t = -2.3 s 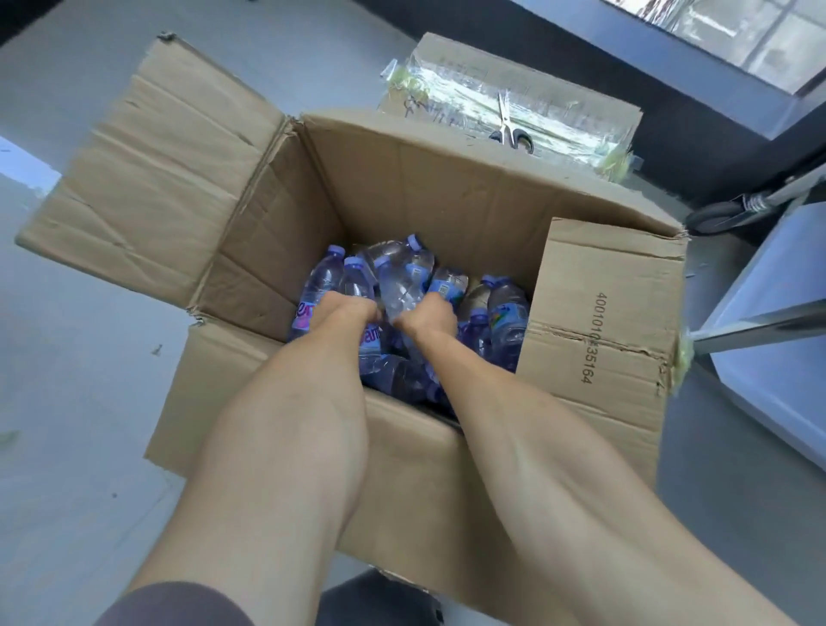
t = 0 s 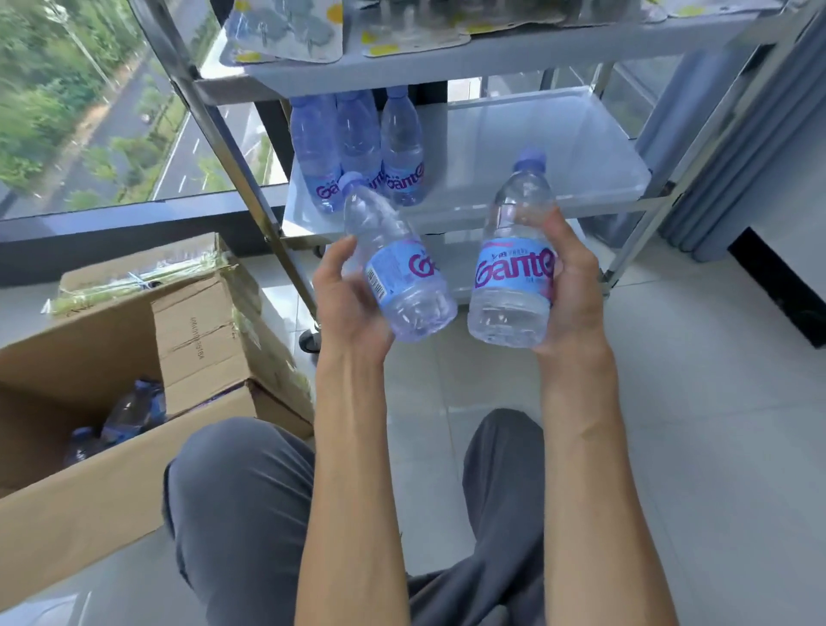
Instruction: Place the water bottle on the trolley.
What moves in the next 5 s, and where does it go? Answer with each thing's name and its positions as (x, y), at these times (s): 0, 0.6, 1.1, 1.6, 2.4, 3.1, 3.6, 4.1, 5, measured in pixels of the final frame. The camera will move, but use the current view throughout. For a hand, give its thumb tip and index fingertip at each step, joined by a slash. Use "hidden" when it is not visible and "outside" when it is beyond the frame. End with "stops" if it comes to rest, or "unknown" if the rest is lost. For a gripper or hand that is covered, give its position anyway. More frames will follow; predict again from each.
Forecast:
Ganten water bottle: hidden hidden (443, 262) (448, 277) (456, 255) (413, 207) (443, 152) stops
Ganten water bottle: hidden hidden (533, 264) (532, 265) (539, 240) (509, 209) (512, 147) (495, 132) (487, 133)

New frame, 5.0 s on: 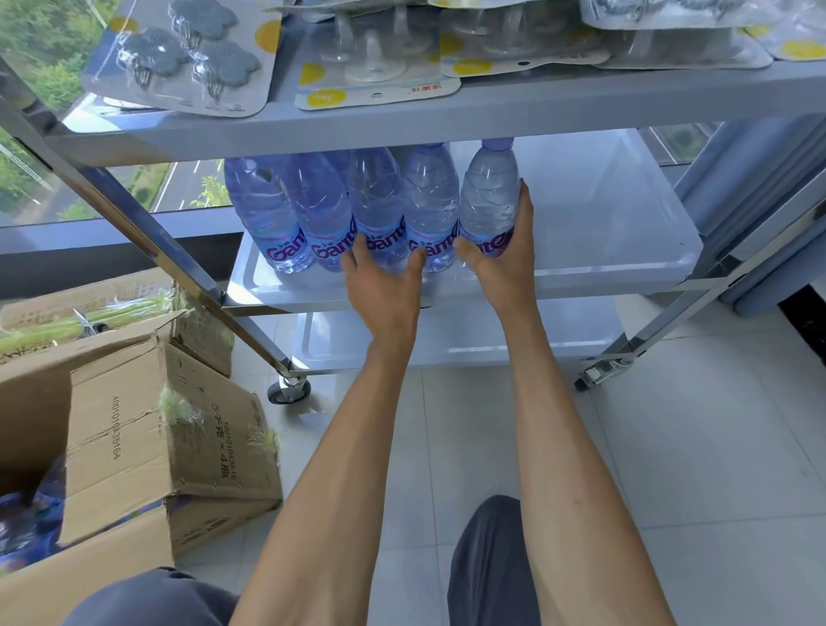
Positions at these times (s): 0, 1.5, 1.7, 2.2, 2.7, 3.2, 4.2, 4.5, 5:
Ganten water bottle: hidden hidden hidden hidden (98, 526) (98, 526) (98, 526) (87, 534) (32, 530)
large open cardboard box: (110, 478) (110, 478) (110, 478) (110, 478) (71, 498) (60, 507) (62, 513) stops
left hand: (423, 246)/(363, 233) (23, 469)/(22, 458) outside outside (33, 495)/(40, 479) (53, 566)/(54, 565) (19, 542)/(11, 547) (135, 497)/(145, 515) (59, 494)/(70, 530)
right hand: (458, 240)/(513, 185) (222, 397)/(215, 372) (30, 474)/(17, 454) outside/(37, 473) (109, 438)/(126, 371) (138, 437)/(140, 367) (54, 428)/(58, 400) (116, 467)/(153, 448) (122, 459)/(159, 437)

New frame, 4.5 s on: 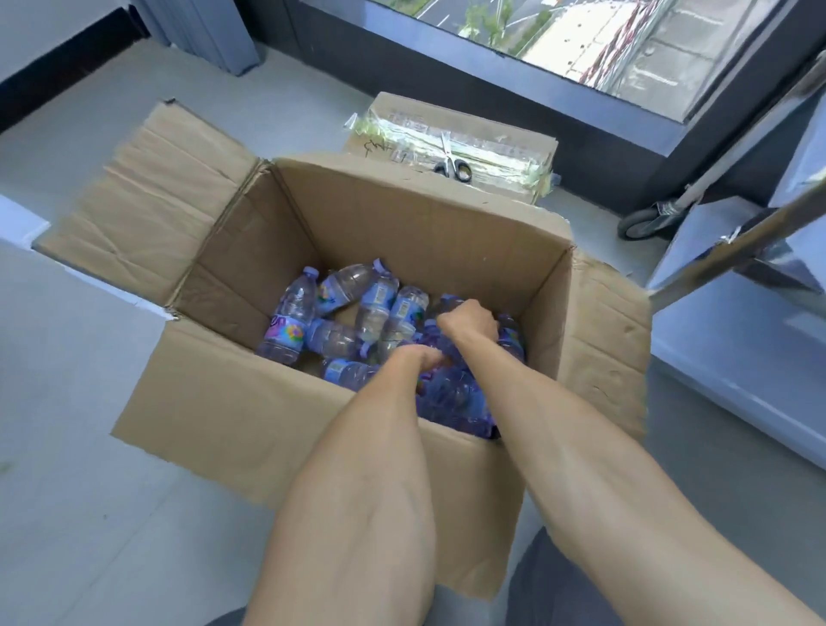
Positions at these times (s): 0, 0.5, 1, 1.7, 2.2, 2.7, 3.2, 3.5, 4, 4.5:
Ganten water bottle: (436, 381) (389, 339) (398, 315) hidden hidden hidden hidden hidden hidden hidden
Ganten water bottle: (448, 316) (454, 317) (479, 269) outside hidden hidden hidden hidden hidden hidden
left hand: (450, 361)/(439, 378) (391, 310)/(368, 340) (383, 257)/(395, 275) unknown
right hand: (436, 317)/(460, 318) (440, 312)/(466, 310) (499, 267)/(460, 268) unknown

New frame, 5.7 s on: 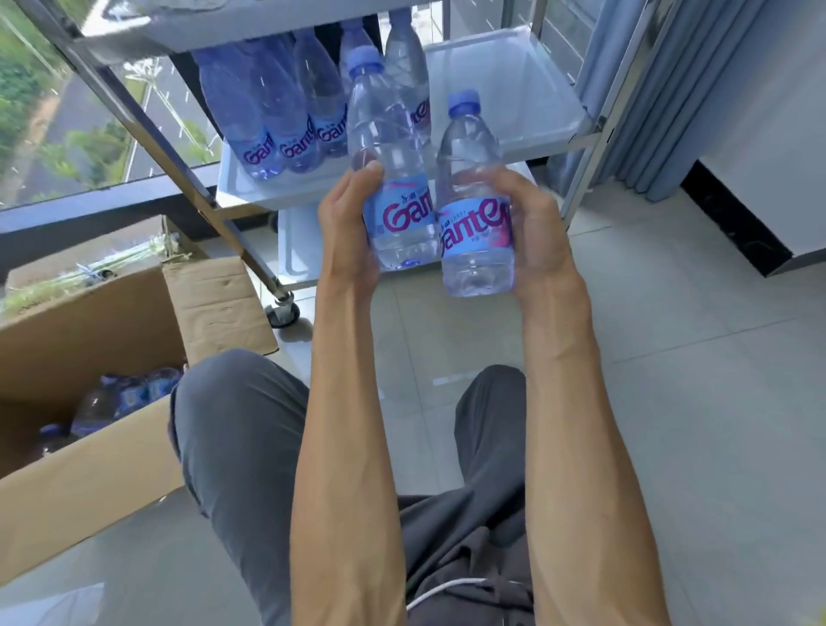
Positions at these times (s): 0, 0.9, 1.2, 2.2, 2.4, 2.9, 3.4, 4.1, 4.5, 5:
Ganten water bottle: (390, 165) (362, 116) (342, 103) (350, 99) (350, 100) (359, 96) stops
Ganten water bottle: (472, 199) (438, 113) (413, 110) (420, 99) (417, 98) stops
left hand: (390, 176)/(396, 178) (378, 125)/(361, 126) (359, 115)/(339, 105) (373, 125)/(328, 108) (374, 124)/(327, 107) (380, 123)/(347, 120) (384, 111)/(352, 123) (330, 112)/(316, 118) (354, 126)/(340, 135) (366, 120)/(359, 132)
right hand: (479, 169)/(450, 186) (426, 119)/(441, 93) (407, 120)/(424, 88) (407, 121)/(425, 80) (403, 117)/(424, 76) (403, 118)/(426, 84) (405, 117)/(428, 81) (386, 122)/(425, 88) (392, 126)/(421, 93) (394, 124)/(426, 91)

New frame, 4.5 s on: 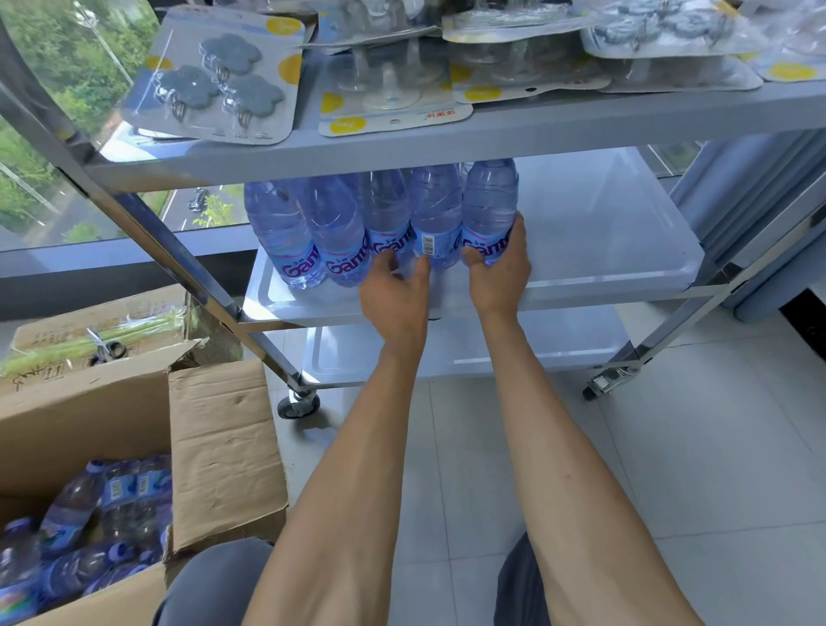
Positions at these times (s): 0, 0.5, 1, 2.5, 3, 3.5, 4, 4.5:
Ganten water bottle: hidden hidden hidden hidden hidden hidden (163, 541) (170, 522)
left hand: (421, 250)/(400, 254) (435, 243)/(424, 255) (459, 226)/(418, 235) (439, 249)/(413, 248) (319, 309)/(313, 306) (17, 578)/(0, 569) (134, 521)/(131, 527) (184, 511)/(153, 527)
right hand: (466, 250)/(506, 215) (468, 247)/(512, 212) (478, 247)/(507, 222) (491, 236)/(515, 210) (463, 303)/(461, 277) (104, 487)/(94, 460) (147, 473)/(155, 456) (185, 455)/(206, 440)

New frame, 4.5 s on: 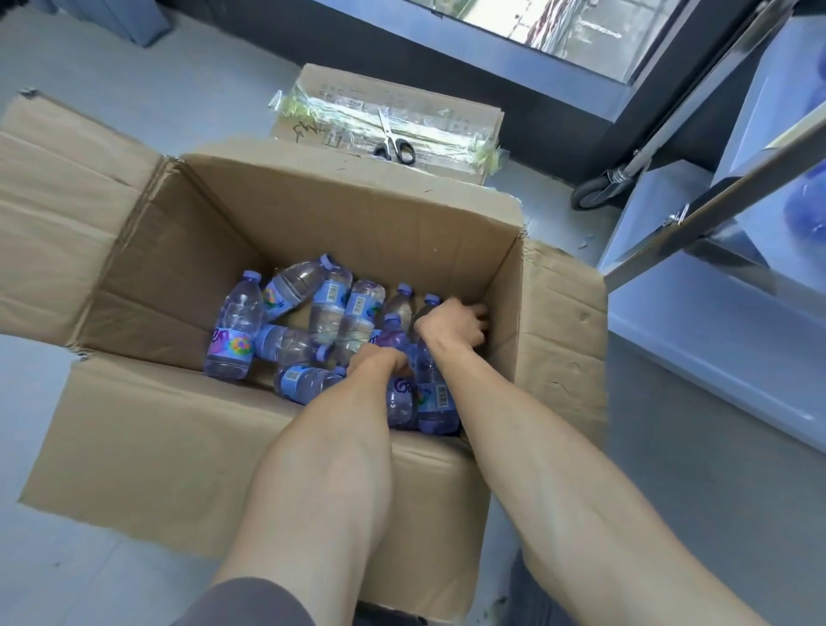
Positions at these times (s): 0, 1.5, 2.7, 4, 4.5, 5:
Ganten water bottle: (394, 368) outside hidden outside outside outside
Ganten water bottle: (452, 333) hidden hidden outside outside outside
left hand: (413, 368)/(368, 358) outside unknown

